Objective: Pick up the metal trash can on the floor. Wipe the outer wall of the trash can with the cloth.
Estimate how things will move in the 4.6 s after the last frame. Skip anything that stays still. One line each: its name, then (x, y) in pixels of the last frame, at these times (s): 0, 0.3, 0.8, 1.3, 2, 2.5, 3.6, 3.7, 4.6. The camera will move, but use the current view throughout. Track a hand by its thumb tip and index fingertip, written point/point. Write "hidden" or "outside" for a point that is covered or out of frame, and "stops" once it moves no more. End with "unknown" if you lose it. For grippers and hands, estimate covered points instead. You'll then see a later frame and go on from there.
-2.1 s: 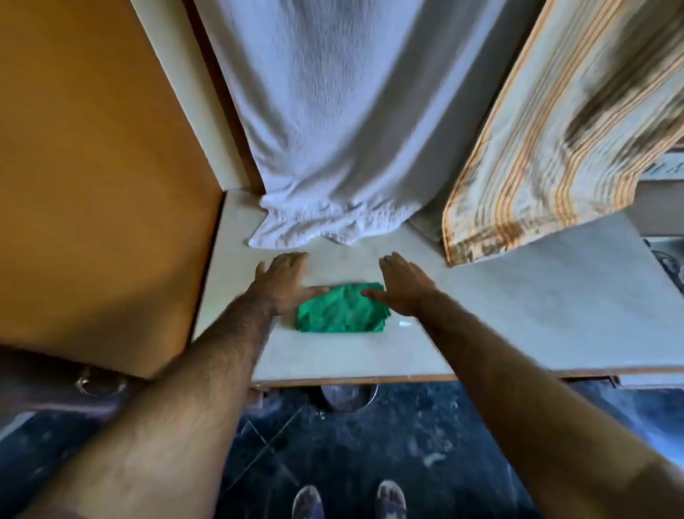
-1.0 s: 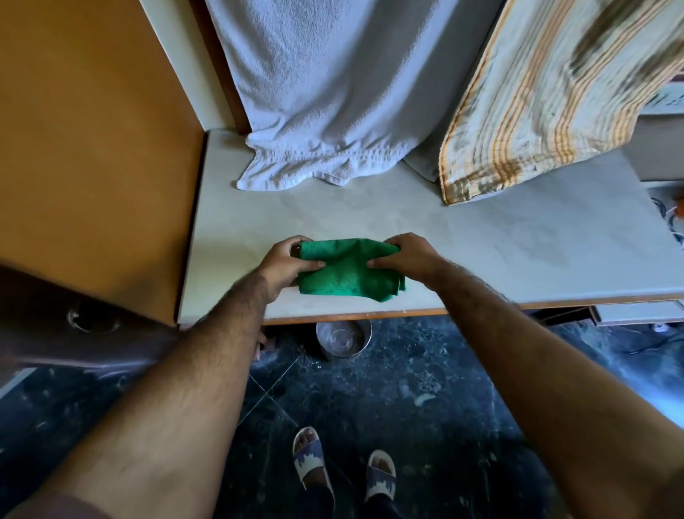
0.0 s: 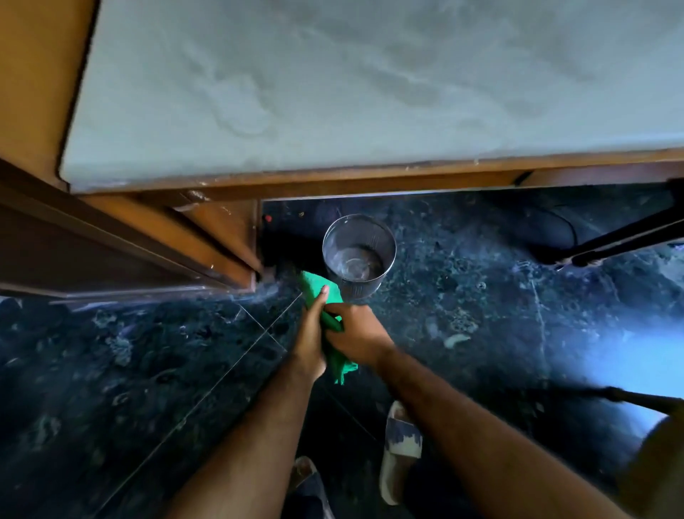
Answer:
green cloth: (329, 321) (306, 310) (305, 293) (335, 273) (341, 259) (336, 286) (345, 264) (359, 264) (369, 265)
perforated metal trash can: (358, 256) (358, 256) (355, 265) (358, 281) (354, 291) (359, 300) (353, 280) (350, 279) (349, 301)
left hand: (329, 293)/(345, 300) (303, 287)/(317, 293) (294, 274)/(314, 281) (345, 259)/(337, 247) (345, 250)/(345, 251) (338, 280)/(333, 274) (348, 247)/(348, 247) (362, 248)/(361, 246) (372, 259)/(371, 250)
right hand: (328, 335)/(314, 318) (334, 299)/(330, 286) (332, 274)/(332, 270) (356, 294)/(354, 284) (367, 303)/(359, 283) (377, 292)/(376, 289) (360, 292)/(359, 286) (365, 297)/(364, 289) (367, 303)/(367, 297)

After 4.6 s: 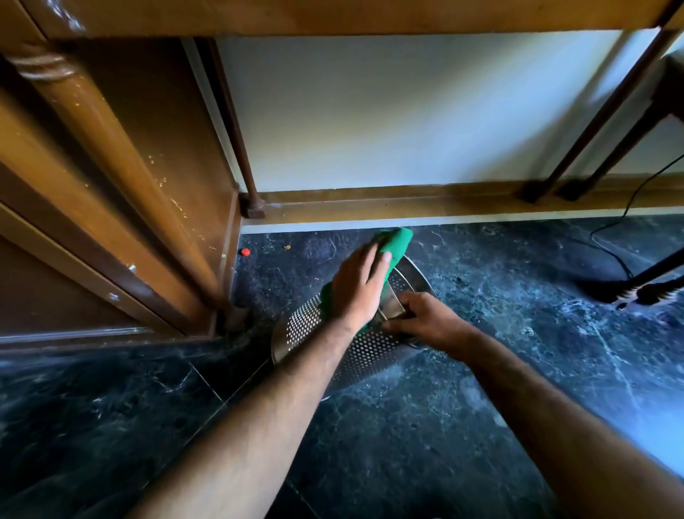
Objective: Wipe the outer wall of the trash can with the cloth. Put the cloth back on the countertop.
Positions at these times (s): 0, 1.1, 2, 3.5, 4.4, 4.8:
green cloth: (383, 268) (305, 305) (297, 314) (290, 275) outside hidden
perforated metal trash can: (353, 326) (349, 320) (353, 320) (371, 292) stops
left hand: (388, 254)/(385, 248) (308, 294)/(297, 291) (297, 288)/(295, 299) (265, 256)/(292, 256) (170, 33)/outside unknown
right hand: (383, 329)/(383, 321) (384, 306)/(384, 304) (360, 309)/(358, 299) (327, 339)/(336, 279) outside unknown

